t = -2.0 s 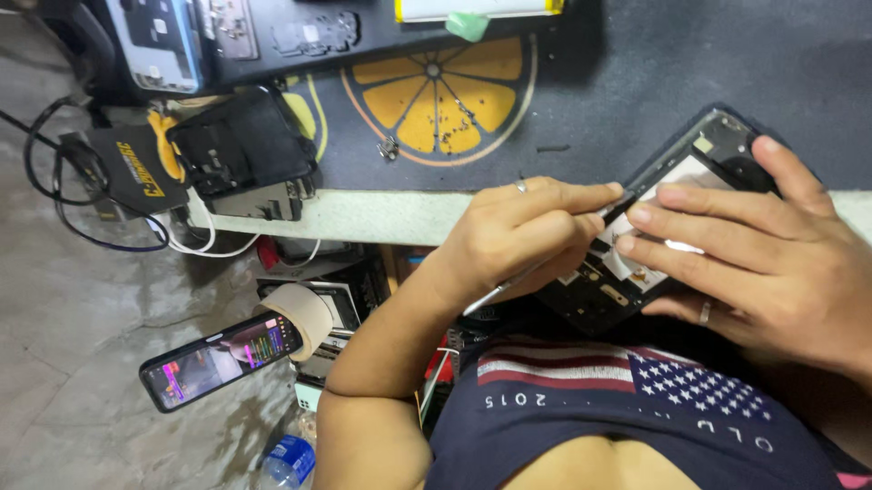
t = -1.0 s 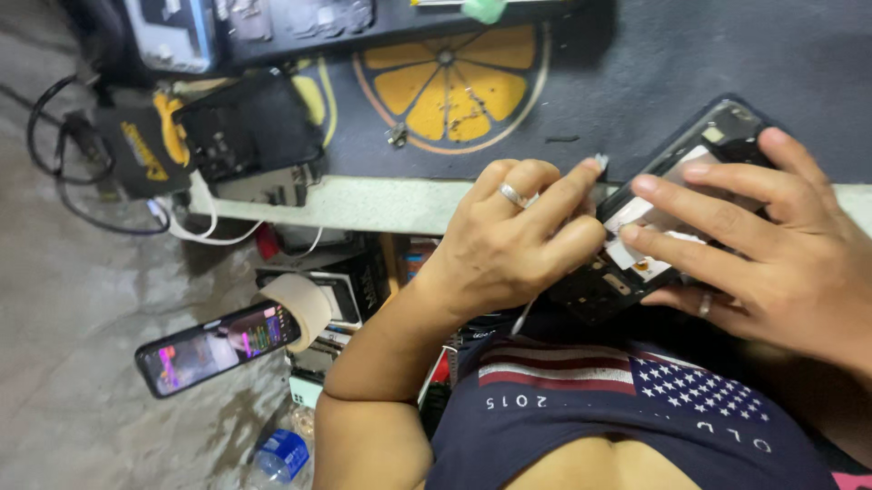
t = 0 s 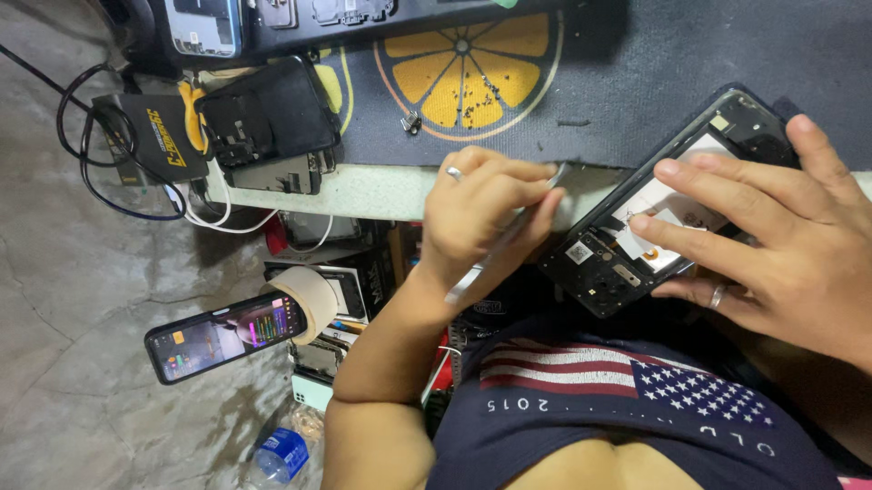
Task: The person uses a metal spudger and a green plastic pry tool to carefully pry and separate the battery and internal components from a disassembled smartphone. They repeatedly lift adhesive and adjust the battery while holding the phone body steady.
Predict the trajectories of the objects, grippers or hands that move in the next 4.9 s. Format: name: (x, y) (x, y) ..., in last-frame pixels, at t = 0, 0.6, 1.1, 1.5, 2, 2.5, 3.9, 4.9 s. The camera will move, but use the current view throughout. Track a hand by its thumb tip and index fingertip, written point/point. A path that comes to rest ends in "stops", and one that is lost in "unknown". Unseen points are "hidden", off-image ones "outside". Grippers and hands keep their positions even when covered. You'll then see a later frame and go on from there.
metal spudger: (507, 234) (532, 239) (569, 213) (565, 224) (579, 217) (592, 215) (558, 224) (574, 213)
left hand: (559, 193)/(543, 192) (551, 214)/(558, 188) (618, 193)/(618, 178) (616, 198)/(613, 189) (631, 188)/(618, 182) (639, 181)/(633, 172) (614, 211)/(607, 199) (631, 184)/(625, 180)
right hand: (663, 286)/(638, 223) (664, 281)/(639, 221) (658, 277)/(644, 215) (664, 280)/(645, 218) (665, 277)/(649, 218) (669, 277)/(651, 218) (674, 289)/(652, 229) (677, 285)/(656, 229)

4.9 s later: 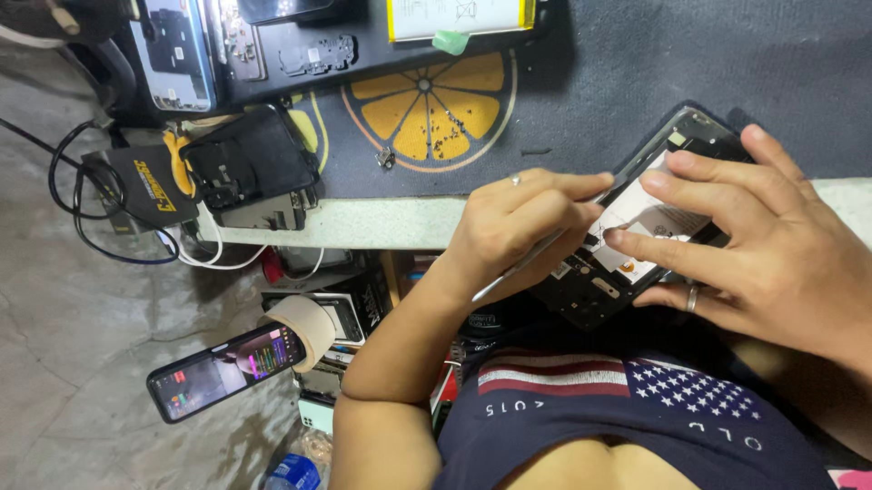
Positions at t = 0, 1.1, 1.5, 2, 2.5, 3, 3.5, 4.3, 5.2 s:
metal spudger: (541, 245) (581, 209) (578, 208) (582, 215) (581, 219) (569, 228) (589, 208) (593, 203) (600, 196)
left hand: (592, 214)/(584, 212) (626, 187)/(622, 179) (622, 185)/(622, 177) (623, 192)/(623, 184) (631, 184)/(635, 178) (611, 201)/(613, 190) (629, 185)/(642, 158) (637, 179)/(659, 149) (648, 169)/(660, 146)
right hand: (653, 303)/(624, 252) (657, 300)/(645, 245) (658, 298)/(641, 245) (658, 299)/(654, 247) (657, 300)/(649, 248) (657, 304)/(652, 251) (660, 307)/(634, 254) stops

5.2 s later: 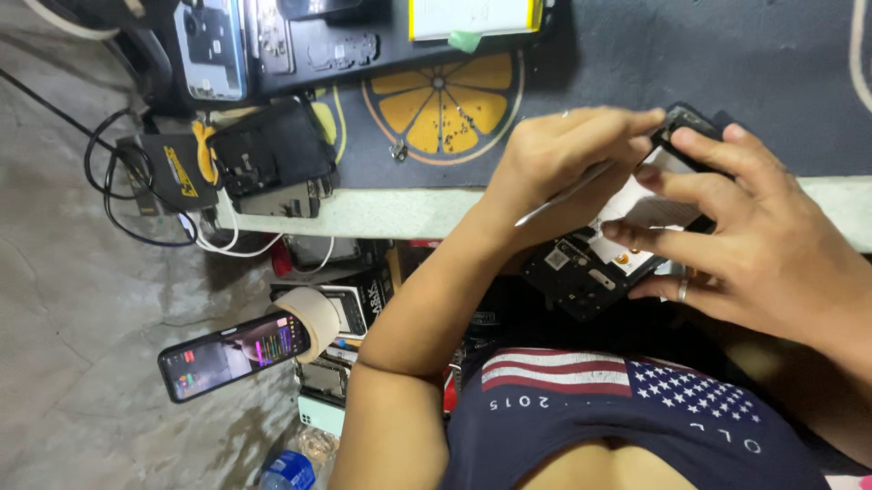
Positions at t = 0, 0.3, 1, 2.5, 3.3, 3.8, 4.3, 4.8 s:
metal spudger: (590, 176) (593, 168) (587, 162) (525, 225) (521, 223) (528, 219) (556, 201) (567, 190)
left hand: (634, 152)/(644, 128) (628, 161)/(631, 147) (634, 153)/(621, 148) (567, 200)/(560, 190) (572, 205)/(561, 191) (574, 199)/(572, 186) (593, 185)/(598, 167) (609, 176)/(619, 145)
right hand: (645, 294)/(620, 235) (641, 290)/(616, 236) (645, 291)/(617, 235) (630, 291)/(611, 208) (633, 289)/(613, 211) stops

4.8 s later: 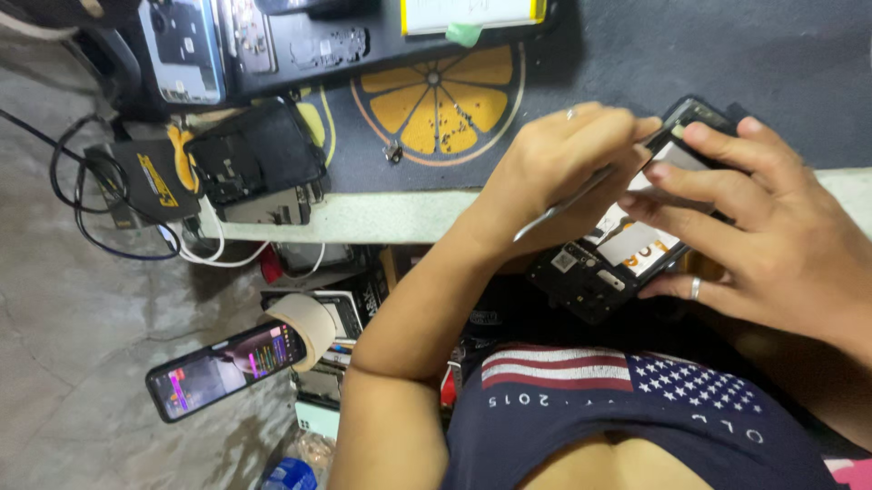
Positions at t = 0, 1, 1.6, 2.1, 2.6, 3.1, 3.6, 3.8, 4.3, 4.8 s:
metal spudger: (586, 188) (576, 191) (593, 168) (597, 162) (592, 157) (600, 163) (596, 166) (616, 161) (608, 160) (609, 164)
left hand: (631, 171)/(643, 139) (633, 167)/(623, 162) (660, 157)/(661, 140) (657, 142)/(639, 137) (652, 138)/(638, 132) (658, 141)/(654, 132) (658, 141)/(653, 134) (658, 143)/(657, 132) (668, 133)/(670, 121) (664, 140)/(682, 107)
right hand: (654, 285)/(635, 207) (659, 285)/(640, 205) (661, 285)/(647, 202) (659, 287)/(648, 208) (660, 282)/(656, 207) (663, 282)/(649, 205) (665, 284)/(648, 204) (661, 281)/(648, 204) (664, 283)/(653, 206) (660, 284)/(646, 208)

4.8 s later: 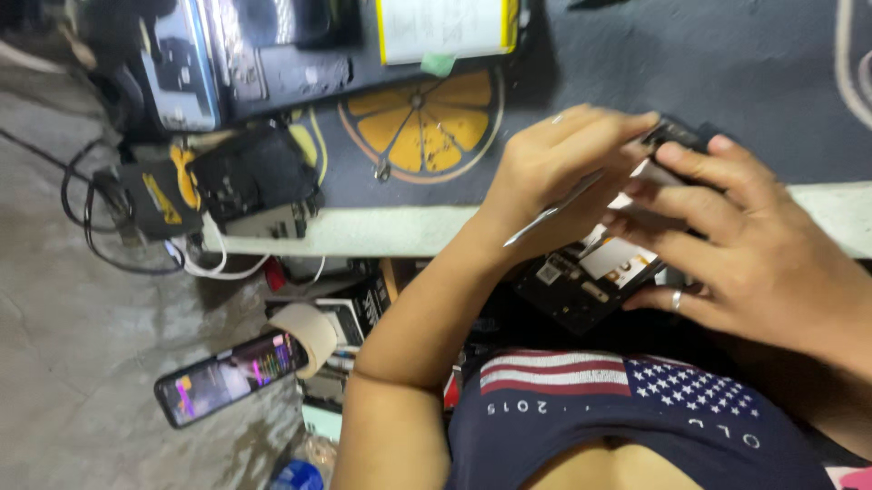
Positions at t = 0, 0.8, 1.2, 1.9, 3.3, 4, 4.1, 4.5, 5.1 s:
metal spudger: (579, 189) (497, 277) (513, 251) (565, 215) (512, 270) (555, 280) (584, 326) (570, 320) (646, 357)
disassembled black smartphone with white battery: (621, 225) (625, 223) (623, 223) (625, 220) (641, 225) (735, 230) (783, 246) (792, 226) (803, 201)
left hand: (631, 166)/(643, 136) (540, 255)/(532, 252) (558, 226)/(554, 218) (592, 195)/(600, 170) (529, 240)/(526, 239) (587, 265)/(599, 235) (605, 295)/(613, 270) (622, 307)/(590, 288) (704, 345)/(695, 303)
right hand: (640, 302)/(622, 227) (636, 306)/(611, 221) (633, 303)/(608, 224) (635, 295)/(612, 220) (648, 252)/(607, 219) (747, 262)/(717, 228) (751, 250)/(722, 217) (744, 227)/(717, 195) (737, 210)/(711, 181)

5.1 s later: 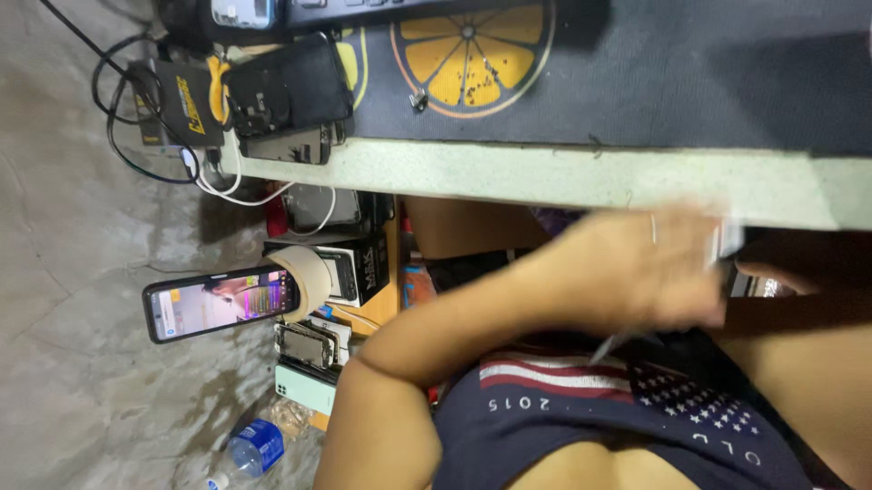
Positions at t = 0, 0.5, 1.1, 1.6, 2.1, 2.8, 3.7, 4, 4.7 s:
metal spudger: (661, 299) (554, 258) (535, 259) (593, 203) (509, 167) (564, 182) (566, 178) (563, 170) (569, 186)
disassembled black smartphone with white battery: (819, 204) (828, 191) (698, 168) (677, 148) (673, 154) (672, 158) (677, 154) (679, 157) (661, 166)
left hand: (721, 292)/(721, 245) (621, 249)/(580, 219) (566, 251)/(567, 240) (609, 202)/(623, 179) (544, 135)/(533, 110) (578, 153)/(576, 132) (585, 148)/(578, 134) (584, 144)/(574, 133) (593, 147)/(578, 139)
right hand: (752, 210)/(733, 178) (753, 209)/(736, 175) (736, 200)/(678, 193) (693, 204)/(695, 103) (636, 217)/(644, 115) (624, 215)/(641, 116) (628, 210)/(649, 112) (634, 203)/(652, 109) (598, 224)/(644, 120)

